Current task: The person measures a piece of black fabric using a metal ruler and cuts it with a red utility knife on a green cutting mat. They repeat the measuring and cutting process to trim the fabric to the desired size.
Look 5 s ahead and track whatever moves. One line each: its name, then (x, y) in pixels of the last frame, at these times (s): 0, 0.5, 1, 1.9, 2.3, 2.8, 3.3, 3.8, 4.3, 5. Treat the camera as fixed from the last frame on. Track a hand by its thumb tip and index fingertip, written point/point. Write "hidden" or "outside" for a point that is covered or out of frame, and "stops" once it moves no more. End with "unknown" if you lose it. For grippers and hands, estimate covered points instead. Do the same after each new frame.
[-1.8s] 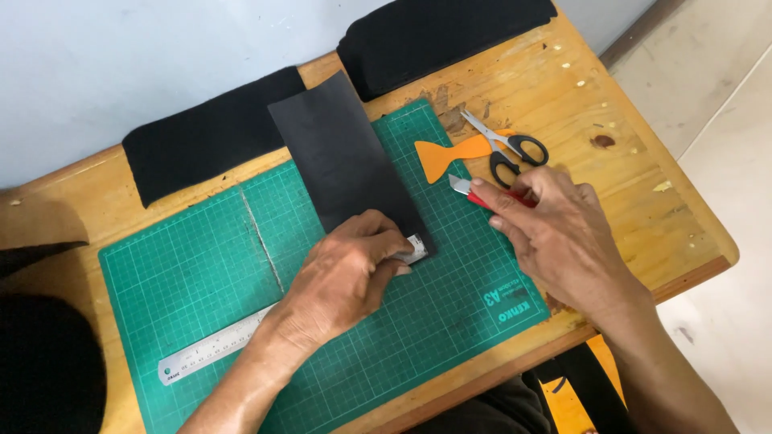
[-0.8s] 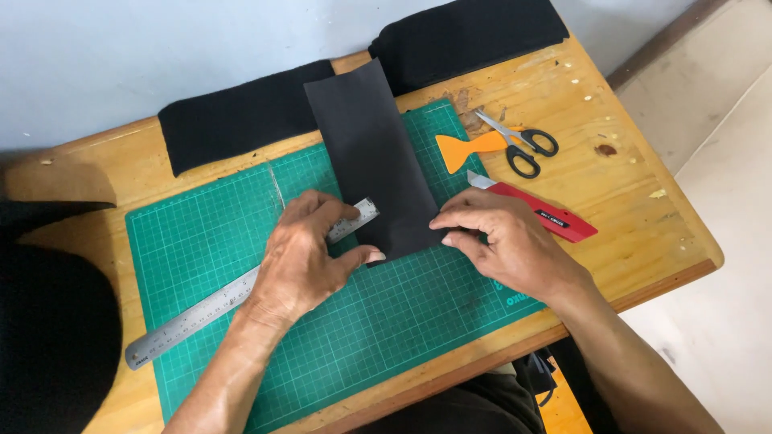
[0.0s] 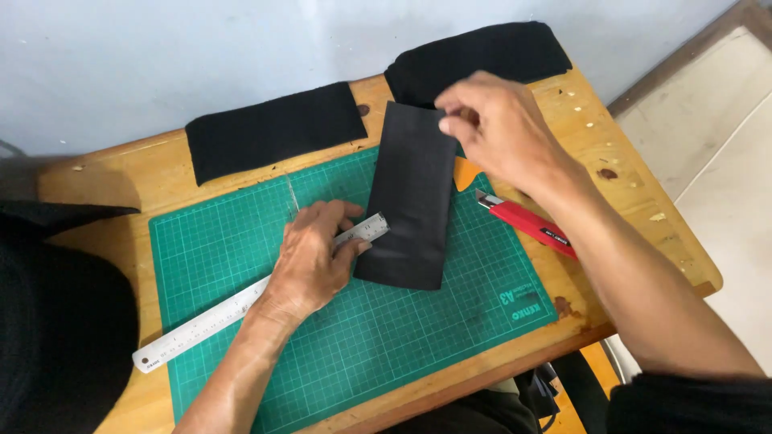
smooth black fabric piece: (411, 197) (410, 198) (417, 199) (374, 188) stops
metal ruler: (265, 291) (260, 293) (252, 288) (302, 300) (312, 295) (318, 294) (325, 291) (329, 290) (332, 298) (335, 298)
left hand: (362, 245)/(361, 216) (357, 242)/(362, 226) (345, 223)/(349, 206) (399, 252)/(409, 244) (408, 243)/(418, 242) (407, 249)/(418, 236) (364, 261)/(379, 248) (369, 268)/(372, 254) (372, 282)/(370, 269) (375, 283)/(374, 270)
right hand: (444, 124)/(441, 112) (405, 126)/(396, 98) (436, 115)/(432, 118) (457, 246)/(449, 243) (455, 244)/(446, 240) (442, 232)/(438, 240) (445, 232)/(442, 241) (447, 232)/(441, 240) (446, 241)/(436, 232) (447, 243)/(440, 236)

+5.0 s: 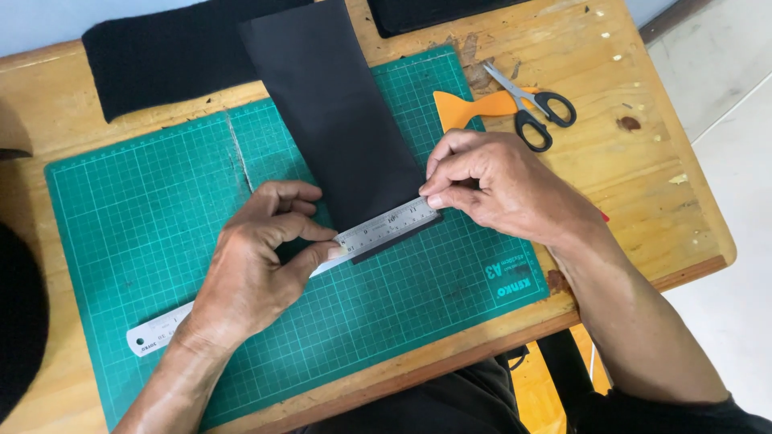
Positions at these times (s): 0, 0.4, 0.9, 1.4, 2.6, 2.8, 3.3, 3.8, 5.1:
left hand: (339, 254)/(337, 239) (339, 254)/(340, 241) (338, 255)/(339, 240) (340, 256)/(340, 241) (340, 254)/(341, 239) (338, 250)/(339, 237) (347, 271)/(340, 241) stops
right hand: (429, 207)/(421, 199) (429, 205)/(421, 200) (429, 206)/(422, 201) (429, 207)/(420, 199) (445, 195)/(428, 199) (439, 198)/(429, 196) (439, 199)/(427, 194) (436, 200)/(446, 185) (432, 201)/(426, 198)

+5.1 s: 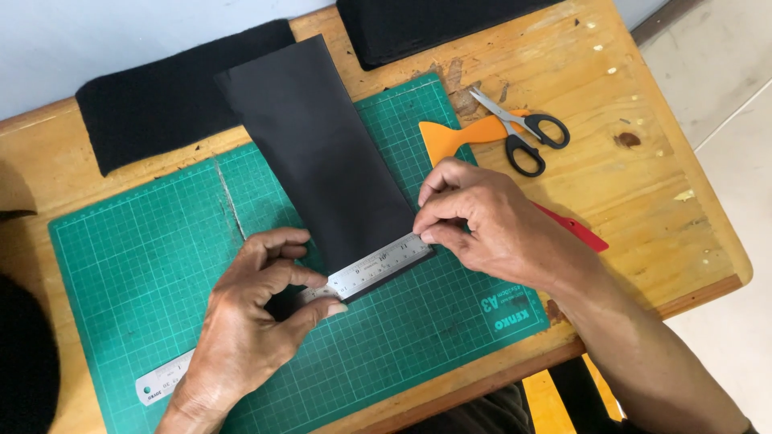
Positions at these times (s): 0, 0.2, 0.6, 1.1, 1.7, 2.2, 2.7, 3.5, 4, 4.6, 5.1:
right hand: (421, 239)/(414, 237) (420, 240)/(412, 237) (422, 243)/(411, 236) (421, 245)/(409, 235) (419, 246)/(409, 234) (417, 244)/(409, 237) (419, 242)/(412, 240) (420, 239)/(413, 238) (424, 239)/(411, 232) (428, 225)/(436, 226) (415, 235)/(435, 223)

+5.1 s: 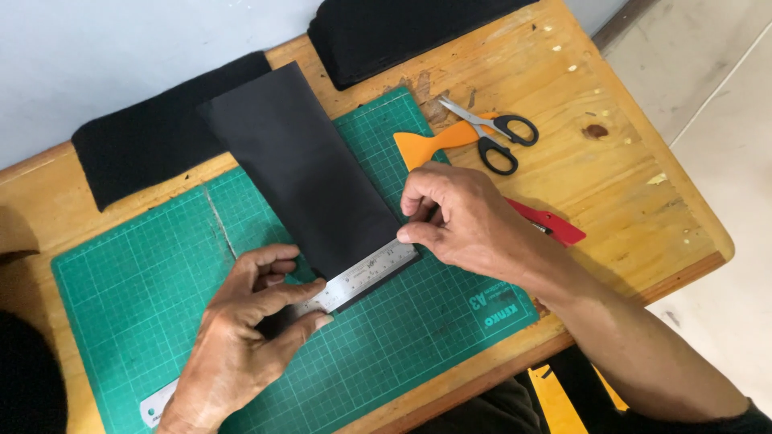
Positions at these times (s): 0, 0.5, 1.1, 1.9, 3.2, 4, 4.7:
metal ruler: (282, 328) (281, 328) (280, 328) (265, 334) (268, 334) stops
red utility knife: (520, 211) (520, 211) (520, 211) (493, 212) (394, 384) (387, 397) (384, 392)
left hand: (323, 323)/(324, 284) (323, 325)/(326, 290) (323, 300)/(335, 302) (288, 309)/(299, 332) (311, 290)/(328, 303) (310, 289)/(342, 289) (312, 289)/(341, 288)
right hand: (400, 237)/(416, 224) (400, 238)/(408, 222) (400, 239)/(405, 229) (472, 226)/(482, 185) (373, 354)/(357, 323) (370, 365)/(353, 327) (368, 360)/(350, 325)

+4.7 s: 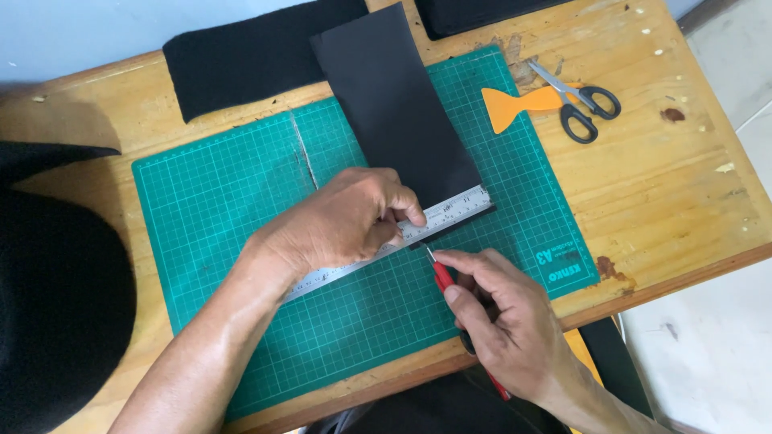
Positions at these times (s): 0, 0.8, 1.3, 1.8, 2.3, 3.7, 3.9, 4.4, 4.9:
red utility knife: (466, 319) (466, 321) (467, 321) (472, 315) (466, 317) (446, 314) (443, 315) (448, 320) (459, 321)
left hand: (391, 223)/(419, 226) (396, 225)/(421, 228) (396, 224)/(423, 225) (397, 226)/(422, 226) (395, 226)/(420, 228) (387, 241)/(416, 229) (394, 245)/(416, 227) stops
right hand: (453, 288)/(432, 258) (450, 290)/(431, 257) (450, 290)/(429, 255) (454, 285)/(432, 253) (449, 287)/(429, 254) (438, 298)/(420, 250) stops

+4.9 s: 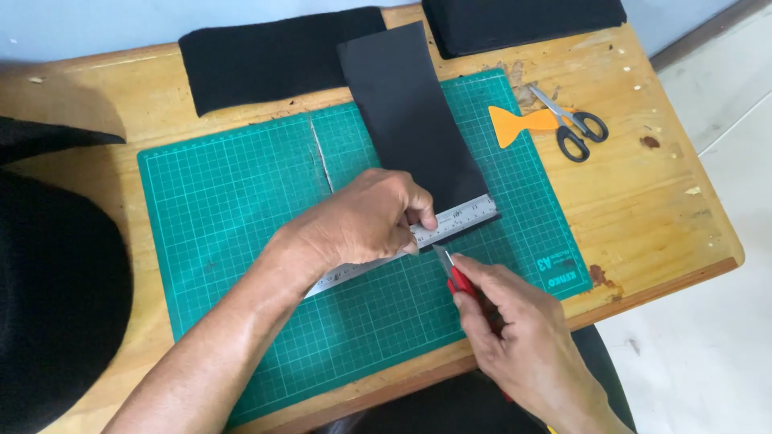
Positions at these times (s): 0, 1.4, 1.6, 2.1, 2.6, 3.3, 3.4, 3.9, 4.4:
smooth black fabric piece: (413, 135) (413, 135) (413, 135) (413, 135) (413, 135) (422, 147) (423, 160) (384, 160) (404, 188)
metal ruler: (359, 262) (362, 262) (365, 263) (363, 261) (362, 258) (240, 184) (239, 192) (246, 201) (249, 191)
red utility knife: (481, 318) (512, 312) (572, 236) (577, 197) (596, 205) stops
left hand: (410, 248)/(430, 233) (409, 244)/(428, 234) (405, 249)/(412, 223) (406, 247)/(411, 219) (402, 242)/(412, 225) (267, 145)/(264, 129) (264, 149)/(260, 126) (329, 85)/(332, 132) (351, 207)/(365, 180)
right hand: (459, 296)/(451, 256) (478, 302)/(465, 256) (544, 228)/(551, 184) (546, 193)/(558, 159) (493, 176)/(490, 160) (413, 52)/(404, 22) (430, 59)/(419, 40) (486, 108)/(483, 100) (488, 112)/(484, 98)

